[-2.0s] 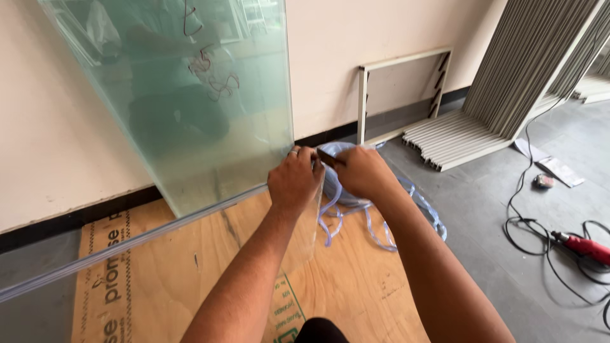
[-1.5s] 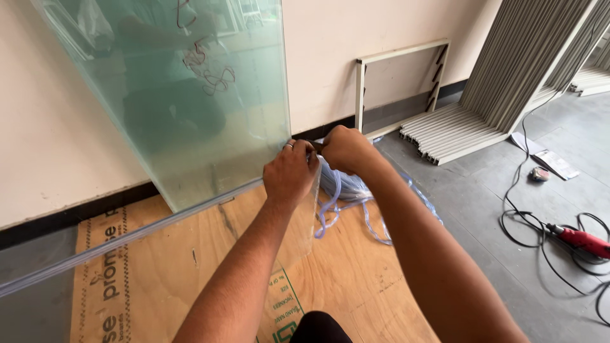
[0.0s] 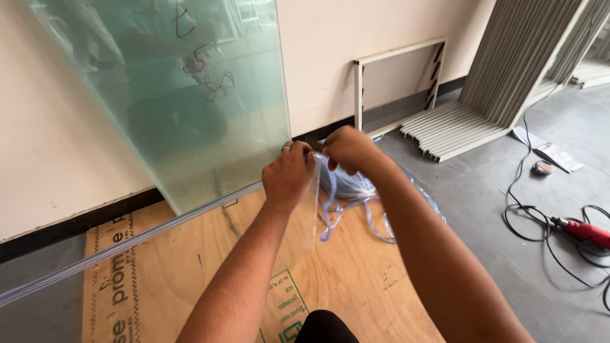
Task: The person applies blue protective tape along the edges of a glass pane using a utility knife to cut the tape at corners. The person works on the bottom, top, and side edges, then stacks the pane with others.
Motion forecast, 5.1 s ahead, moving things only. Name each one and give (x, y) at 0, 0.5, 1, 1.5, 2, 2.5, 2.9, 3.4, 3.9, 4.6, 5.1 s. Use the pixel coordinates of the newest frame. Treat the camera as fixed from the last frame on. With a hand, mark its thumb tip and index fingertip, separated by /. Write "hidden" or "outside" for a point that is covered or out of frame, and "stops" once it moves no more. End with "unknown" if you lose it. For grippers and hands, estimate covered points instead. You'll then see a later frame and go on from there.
clear glass pane: (167, 276) (175, 272) (175, 275) (177, 277) (173, 281) (165, 279) (153, 285) (149, 290) (147, 291) (146, 298) (115, 294)
flat metal knife blade: (319, 147) (328, 145) (331, 147) (338, 156) (336, 172) (320, 150) (328, 151) (330, 162) (331, 172) (320, 159) (335, 156)
blue translucent edging tape strip: (259, 186) (312, 155) (315, 160) (317, 166) (321, 168) (300, 166) (295, 168) (294, 169) (304, 167) (293, 170) (236, 177)
left hand: (311, 154)/(304, 152) (309, 159)/(305, 156) (314, 178)/(304, 157) (303, 188)/(305, 155) (305, 175)/(308, 147) (289, 185)/(279, 154) (270, 181)/(270, 164) (275, 185)/(271, 170) (273, 185)/(276, 164) (274, 193)/(278, 163) (103, 257)/(81, 235)
right hand: (327, 152)/(323, 156) (322, 163)/(324, 154) (329, 161)/(330, 152) (334, 164)/(333, 159) (328, 182)/(336, 174) (305, 155)/(310, 160) (306, 157)/(312, 163) (296, 158)/(312, 155) (338, 160)/(335, 168) (296, 160)/(309, 167) (316, 169)/(322, 161)

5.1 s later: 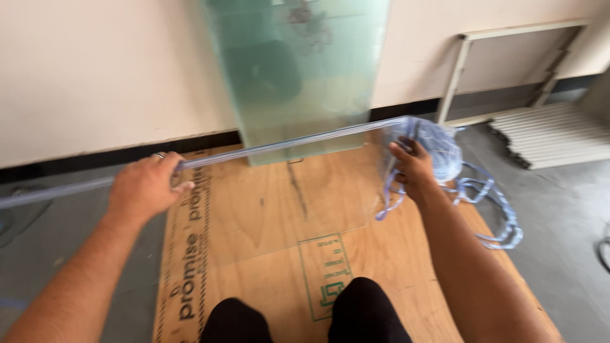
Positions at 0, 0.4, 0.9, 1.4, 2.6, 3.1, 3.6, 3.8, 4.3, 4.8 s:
clear glass pane: (200, 219) (190, 221) (200, 221) (204, 225) (279, 84) (310, 55) outside (284, 17) outside outside
flat metal knife blade: (415, 136) (395, 152) (396, 157) (397, 158) hidden hidden hidden hidden hidden hidden
blue translucent edging tape strip: (315, 138) (291, 142) (298, 147) (295, 152) outside (148, 20) outside outside outside hidden
left hand: (195, 186)/(180, 164) (129, 205)/(114, 192) (126, 210)/(109, 203) (124, 217)/(106, 212) (131, 73)/(97, 61) (200, 108)/(176, 111) (187, 167)/(177, 166) (160, 137)/(144, 132) unknown
right hand: (392, 146)/(398, 139) (378, 156)/(384, 156) (379, 158)/(384, 162) (381, 161)/(385, 164) outside unknown

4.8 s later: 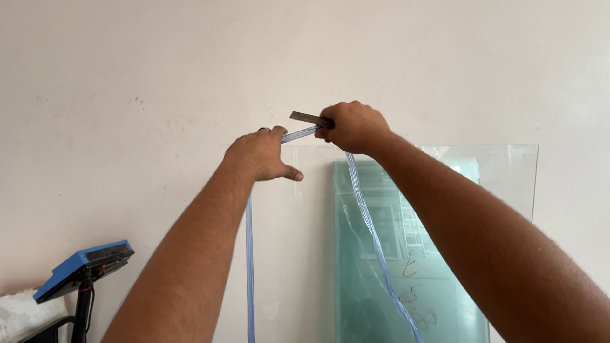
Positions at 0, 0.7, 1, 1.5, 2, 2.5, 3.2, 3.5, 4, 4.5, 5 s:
clear glass pane: (389, 267) (392, 263) (387, 259) (388, 259) (384, 262) (377, 263) (371, 263) (375, 263) (370, 260) (362, 262) (349, 258)
flat metal knife blade: (312, 119) (449, 70) (431, 62) (433, 77) (432, 82) (474, 89) (507, 86) (496, 91) (500, 95) (495, 97) (480, 88)
blue translucent edging tape strip: (300, 134) (367, 110) (356, 101) (360, 120) (375, 119) (393, 122) (420, 130) (418, 129) (427, 130) (429, 130) (430, 123)
left hand: (301, 183)/(278, 134) (306, 180)/(282, 120) (295, 178)/(272, 132) (294, 182)/(272, 156) (331, 184)/(307, 150) (321, 184)/(300, 161) (352, 180)/(333, 137) (351, 177)/(326, 149) (372, 180)/(353, 137) (377, 179)/(355, 147) (384, 170)/(364, 141)
right hand: (319, 134)/(328, 136) (450, 91)/(445, 87) (443, 73)/(446, 73) (440, 95)/(442, 89) (438, 98)/(444, 95) (491, 98)/(485, 93) (523, 104)/(509, 107) (518, 108)/(511, 110) (514, 117)/(502, 120) (511, 112)/(499, 120) (504, 105)/(490, 104)

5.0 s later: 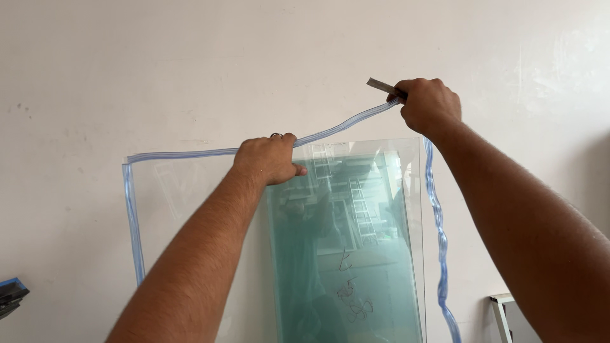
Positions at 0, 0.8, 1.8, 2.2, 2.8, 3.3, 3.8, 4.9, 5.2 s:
clear glass pane: (281, 267) (280, 265) (268, 259) (265, 259) (257, 256) (253, 252) (257, 237) stops
flat metal knife blade: (386, 89) (386, 97) (386, 96) (388, 99) (383, 113) (411, 103) (414, 109) (431, 100) (402, 124)
blue translucent edging tape strip: (346, 124) (356, 128) (362, 124) (362, 129) (379, 134) (383, 132) (402, 130) (405, 139) (403, 134)
left hand: (307, 173)/(287, 145) (331, 178)/(311, 149) (348, 175)/(324, 146) (342, 172)/(324, 150) (381, 172)/(354, 149) (367, 169)/(353, 150) (396, 164)/(377, 148) (385, 143)/(380, 133) (386, 149)/(381, 133)
right hand: (407, 103)/(396, 103) (401, 109)/(392, 114) (393, 114)/(389, 110) (394, 118)/(390, 114) (394, 133)/(387, 127) (405, 132)/(403, 126) (405, 133)/(404, 130) (426, 120)/(415, 116) (410, 140)/(399, 129)

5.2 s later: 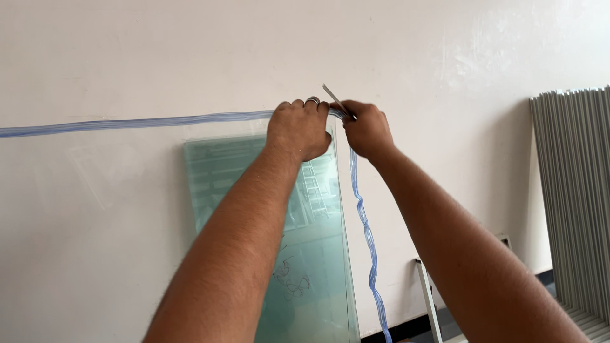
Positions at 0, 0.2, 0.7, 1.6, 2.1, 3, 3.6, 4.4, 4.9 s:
clear glass pane: (173, 248) (172, 249) (176, 247) (175, 248) (180, 245) (181, 244) (175, 247) (185, 242) (183, 244)
flat metal knife blade: (337, 101) (349, 95) (371, 89) (341, 109) (344, 104) (334, 100) (337, 102) (341, 98) (330, 95)
blue translucent edging tape strip: (338, 113) (340, 119) (344, 117) (340, 115) (348, 117) (355, 123) (345, 115) (351, 112) (361, 124)
left hand: (321, 131)/(315, 112) (323, 117)/(318, 112) (322, 113)/(325, 114) (327, 112)/(329, 113) (328, 111)/(328, 110) (328, 110)/(329, 108) (325, 112)/(326, 110) (326, 109)/(328, 105) (334, 110)/(325, 111)
right hand: (346, 119)/(334, 107) (353, 121)/(340, 113) (377, 104)/(375, 105) (350, 118)/(354, 111) (360, 101)/(358, 105) (344, 109)/(357, 115) (355, 105)/(358, 115) (352, 98)/(363, 108) (350, 106)/(353, 113)

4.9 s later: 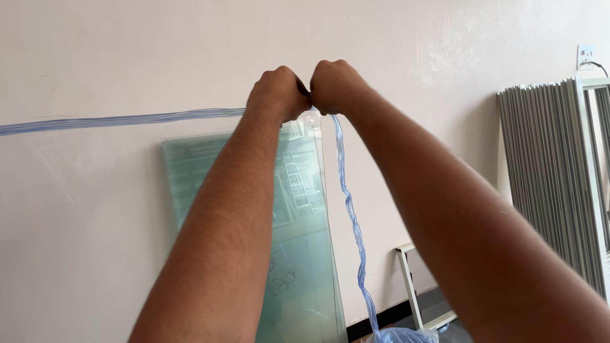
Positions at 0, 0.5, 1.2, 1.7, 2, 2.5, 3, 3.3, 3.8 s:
flat metal knife blade: (305, 91) (318, 99) (316, 90) (317, 95) (316, 99) (318, 97) (314, 96) stops
blue translucent edging tape strip: (335, 119) (323, 111) (315, 103) (318, 107) (315, 106) (338, 157) (325, 113) (317, 110) (317, 113)
left hand: (309, 106)/(301, 107) (296, 107)/(302, 105) (300, 105)/(302, 104) (307, 104)/(301, 100) (310, 102)/(303, 101) (318, 100)/(303, 107) (319, 100)/(303, 104) (310, 101)/(301, 105) (314, 103)/(299, 111)
right hand: (324, 102)/(328, 108) (338, 94)/(335, 98) (319, 104)/(330, 108) (329, 104)/(326, 94) (323, 119)/(326, 105) (332, 109)/(324, 103) (328, 99)/(323, 96) (325, 90)/(322, 91) (324, 93)/(319, 98)

